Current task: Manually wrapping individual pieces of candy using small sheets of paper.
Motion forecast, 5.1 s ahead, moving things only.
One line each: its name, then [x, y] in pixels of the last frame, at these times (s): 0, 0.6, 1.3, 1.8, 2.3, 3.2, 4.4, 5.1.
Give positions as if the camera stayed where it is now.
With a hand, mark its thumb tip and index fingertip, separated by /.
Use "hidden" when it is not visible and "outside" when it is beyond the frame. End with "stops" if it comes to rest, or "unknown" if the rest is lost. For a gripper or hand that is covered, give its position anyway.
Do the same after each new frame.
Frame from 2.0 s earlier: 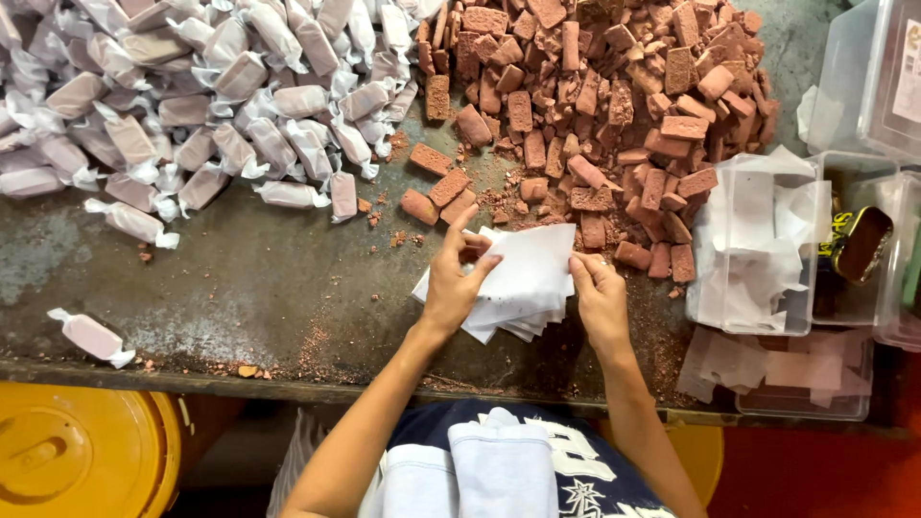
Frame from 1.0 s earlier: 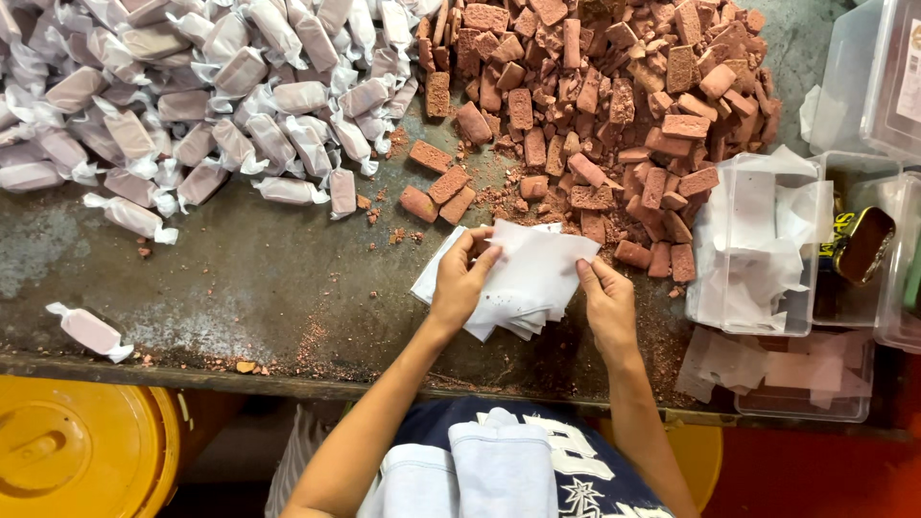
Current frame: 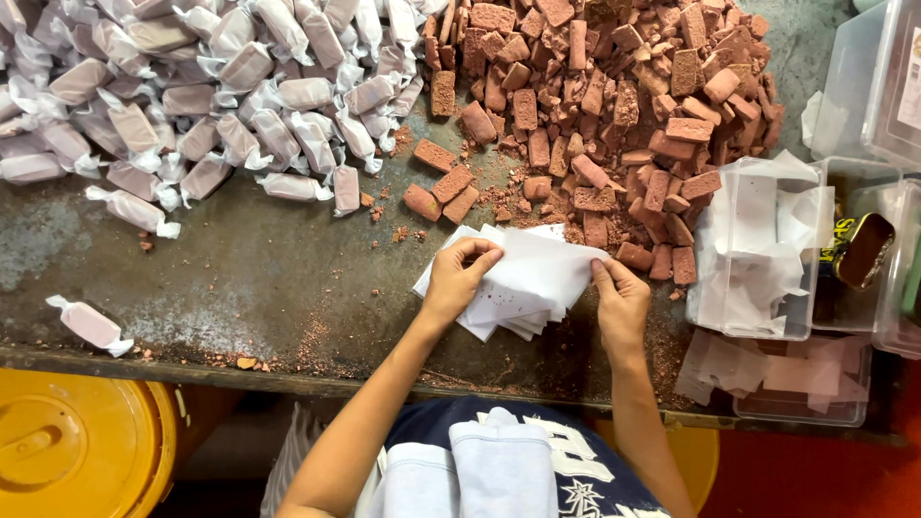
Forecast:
white paper sheet: [547, 268] [560, 270] [510, 275] [511, 278] [538, 264] [556, 290] [558, 307] [560, 310]
reddish-brown candy piece: [596, 232] [596, 232] [597, 233] [595, 247] [540, 262] [564, 289] [556, 307] [557, 310]
left hand: [502, 252]/[499, 251] [493, 258]/[490, 254] [492, 267]/[485, 270] [520, 274]/[510, 274] [545, 277]/[534, 254] [514, 299]/[530, 241] [533, 301]/[533, 268] [542, 330]/[544, 311]
right hand: [593, 259]/[585, 259] [613, 260]/[613, 253] [591, 251]/[615, 239] [609, 252]/[630, 241] [559, 294]/[572, 255] [579, 287]/[581, 277] [554, 327]/[570, 315] [560, 313]/[565, 305]

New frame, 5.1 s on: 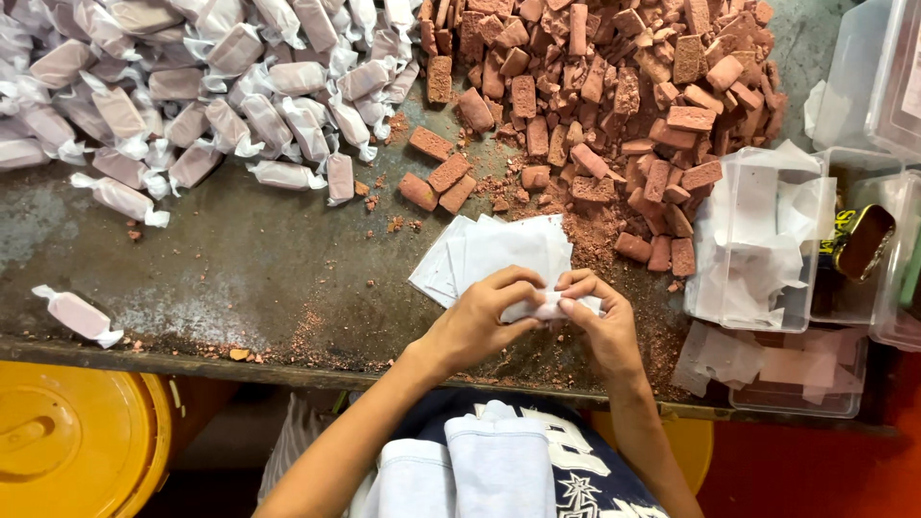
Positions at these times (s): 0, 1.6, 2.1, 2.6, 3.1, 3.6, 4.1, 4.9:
white paper sheet: hidden [512, 276] [512, 276] [512, 276] [512, 276] [509, 282] [509, 273] [473, 247]
reddish-brown candy piece: [456, 194] [456, 194] [456, 194] [456, 194] [456, 194] [456, 194] [456, 194] [536, 239]
rounded reddish-brown candy piece: [417, 191] [417, 191] [419, 200] [573, 235] stops
reddish-brown candy piece: [429, 144] [429, 144] [431, 152] [525, 157] stops
right hand: [558, 308]/[563, 300] [544, 237]/[542, 225] [413, 201]/[407, 160] [571, 186]/[577, 179] [548, 265]/[573, 256] [537, 277]/[555, 259] [573, 242]/[567, 229] [547, 248]/[543, 219]

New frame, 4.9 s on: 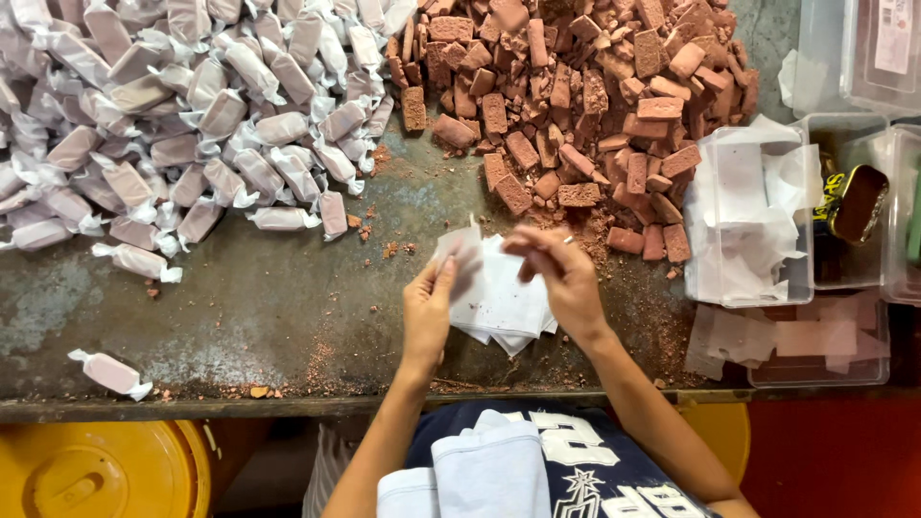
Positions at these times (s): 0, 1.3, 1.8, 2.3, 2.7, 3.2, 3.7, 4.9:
white paper sheet: [459, 262] [517, 272] [520, 282] [510, 285] [516, 304] [527, 306] [523, 320] hidden
reddish-brown candy piece: [518, 246] [513, 281] [524, 281] [493, 282] [514, 304] [524, 306] [523, 320] hidden
left hand: [452, 260]/[465, 246] [504, 282]/[486, 279] [468, 275]/[453, 262] [505, 292]/[487, 292] [518, 311]/[499, 284] [511, 316]/[511, 297] [508, 328]/[495, 341] [469, 280]/[447, 250]
right hand: [529, 254]/[521, 226] [520, 288]/[518, 265] [541, 284]/[541, 265] [570, 306]/[557, 253] [518, 315]/[528, 305] [539, 310]/[549, 301] [543, 304]/[556, 303] [524, 279]/[540, 265]

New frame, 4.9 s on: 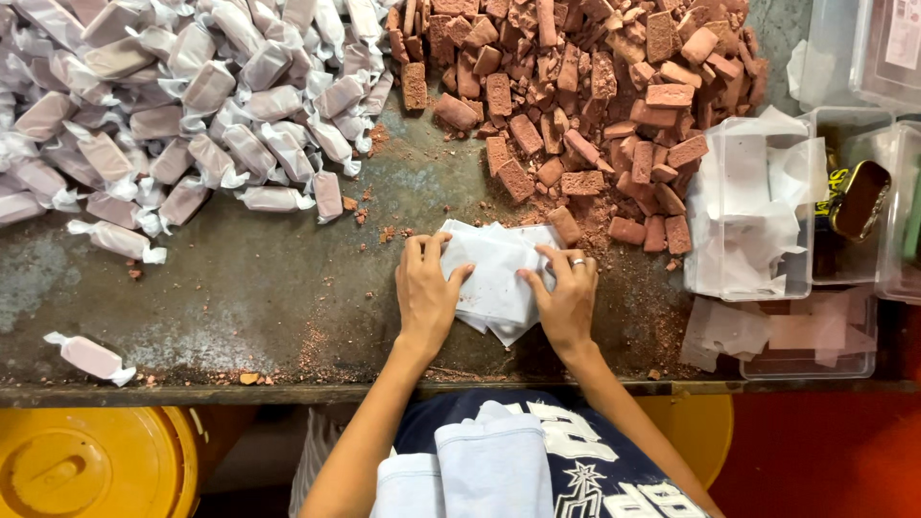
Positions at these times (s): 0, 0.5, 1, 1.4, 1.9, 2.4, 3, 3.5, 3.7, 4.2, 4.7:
white paper sheet: [497, 276] [510, 269] [514, 272] [523, 274] [529, 272] [528, 270] [520, 276] [504, 277] [520, 268] [532, 263] [532, 269]
rounded reddish-brown candy piece: [563, 224] [563, 224] [563, 224] [563, 224] [563, 224] [563, 224] [563, 224] [537, 251] [522, 263] stops
left hand: [469, 269]/[447, 237] [491, 267]/[482, 239] [492, 256]/[490, 244] [522, 263]/[528, 240] [530, 251]/[528, 209] [534, 249]/[531, 241] [504, 253]/[509, 237] [487, 254]/[501, 246] [521, 272]/[519, 248] [508, 254]/[511, 247] [511, 262]/[502, 248]
right hand: [525, 269]/[541, 255] [553, 263]/[553, 257] [546, 260]/[546, 271] [539, 258]/[546, 265] [543, 264]/[552, 266] [548, 260]/[549, 259] [572, 243]/[545, 259] [548, 258]/[549, 248] [530, 268]/[554, 238] [538, 277]/[539, 247] [547, 269]/[548, 261]

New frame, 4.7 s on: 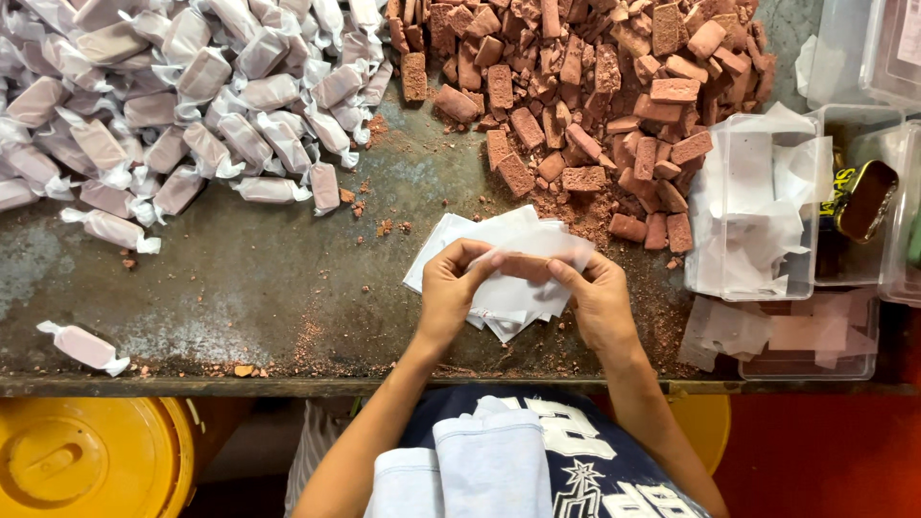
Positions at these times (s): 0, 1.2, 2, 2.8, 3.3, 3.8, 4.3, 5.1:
white paper sheet: [530, 268] [520, 276] [525, 291] [538, 308] [224, 63] stops
rounded reddish-brown candy piece: [524, 266] [502, 276] [519, 290] [538, 308] hidden hidden hidden hidden
white paper sheet: hidden [502, 241] [502, 241] [502, 241] [502, 241] [519, 257] [512, 258] [543, 253]
reddish-brown candy piece: hidden hidden hidden hidden [580, 192] [589, 227] [574, 269] [584, 248]
left hand: [509, 260]/[500, 245] [512, 280]/[496, 278] [521, 308]/[518, 287] [532, 321]/[514, 328] [473, 258]/[455, 250] [488, 248]/[489, 245] [504, 268]/[476, 264] [471, 254]/[444, 243]
right hand: [546, 267]/[547, 258] [559, 294]/[588, 236] [537, 299]/[538, 284] [534, 288]/[551, 282] [585, 205]/[590, 184] [555, 256]/[559, 241] [546, 287]/[543, 275] [593, 246]/[593, 238]

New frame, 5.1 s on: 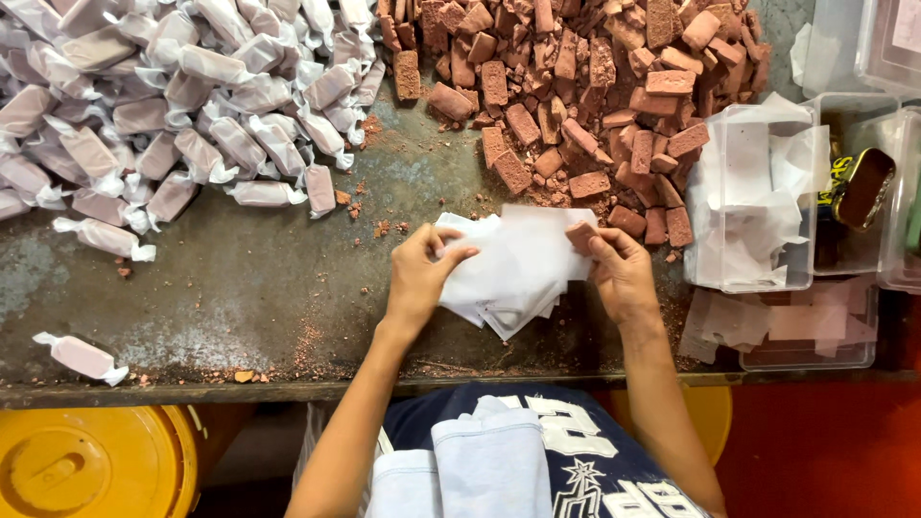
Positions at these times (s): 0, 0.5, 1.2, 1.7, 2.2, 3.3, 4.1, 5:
white paper sheet: [543, 245] [560, 247] [549, 242] [548, 259] [551, 264] [638, 284] [651, 338] hidden
reddish-brown candy piece: [583, 239] [601, 246] [546, 255] [542, 263] [539, 262] [569, 269] [598, 303] hidden
left hand: [470, 247]/[442, 237] [557, 251]/[548, 232] [560, 264]/[558, 242] [558, 261]/[562, 249] [556, 263]/[556, 245] [577, 274]/[551, 267] [577, 327]/[595, 299] [285, 355]/[231, 317]
right hand: [592, 237]/[592, 229] [613, 241]/[608, 232] [567, 263]/[587, 238] [569, 270]/[571, 251] [566, 262]/[573, 250] [589, 303]/[643, 231] [624, 295]/[634, 302] [572, 311]/[568, 299]

